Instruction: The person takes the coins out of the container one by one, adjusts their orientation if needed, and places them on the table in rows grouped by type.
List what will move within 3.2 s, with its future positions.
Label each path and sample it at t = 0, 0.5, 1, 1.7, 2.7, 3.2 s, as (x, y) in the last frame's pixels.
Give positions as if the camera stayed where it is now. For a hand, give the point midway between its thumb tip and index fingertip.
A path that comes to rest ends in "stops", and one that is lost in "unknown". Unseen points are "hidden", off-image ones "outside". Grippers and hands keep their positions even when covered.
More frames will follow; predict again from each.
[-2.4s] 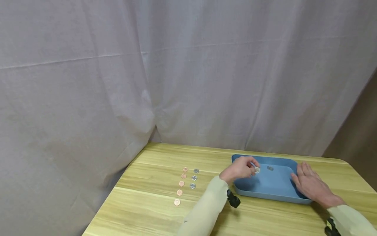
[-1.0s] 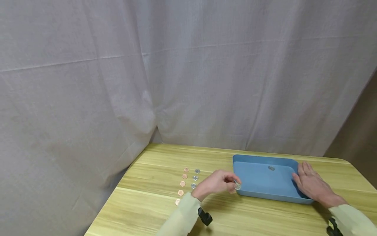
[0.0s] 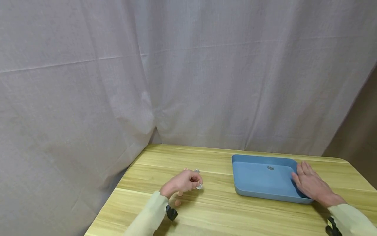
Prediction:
silver coin: (199, 186) (191, 192) (191, 196) (191, 195) (191, 195) hidden
left hand: (206, 184) (197, 190) (198, 193) (202, 181) (228, 171) (241, 172)

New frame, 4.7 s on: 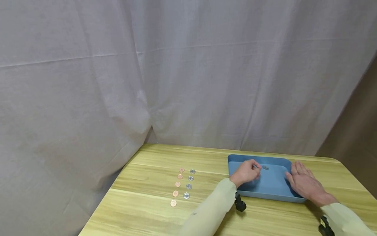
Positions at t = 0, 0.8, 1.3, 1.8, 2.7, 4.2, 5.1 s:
silver coin: (265, 168) (265, 168) (265, 168) (266, 168) hidden (269, 175) (264, 174)
left hand: (266, 169) (273, 169) (271, 165) (272, 166) (274, 172) (274, 176) (268, 171)

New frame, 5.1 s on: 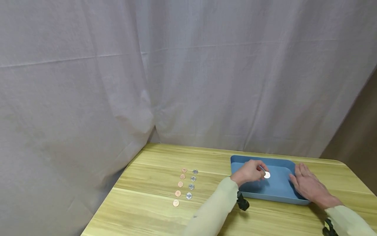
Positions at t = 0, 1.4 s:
silver coin: (267, 175) (245, 178)
left hand: (272, 173) (251, 175)

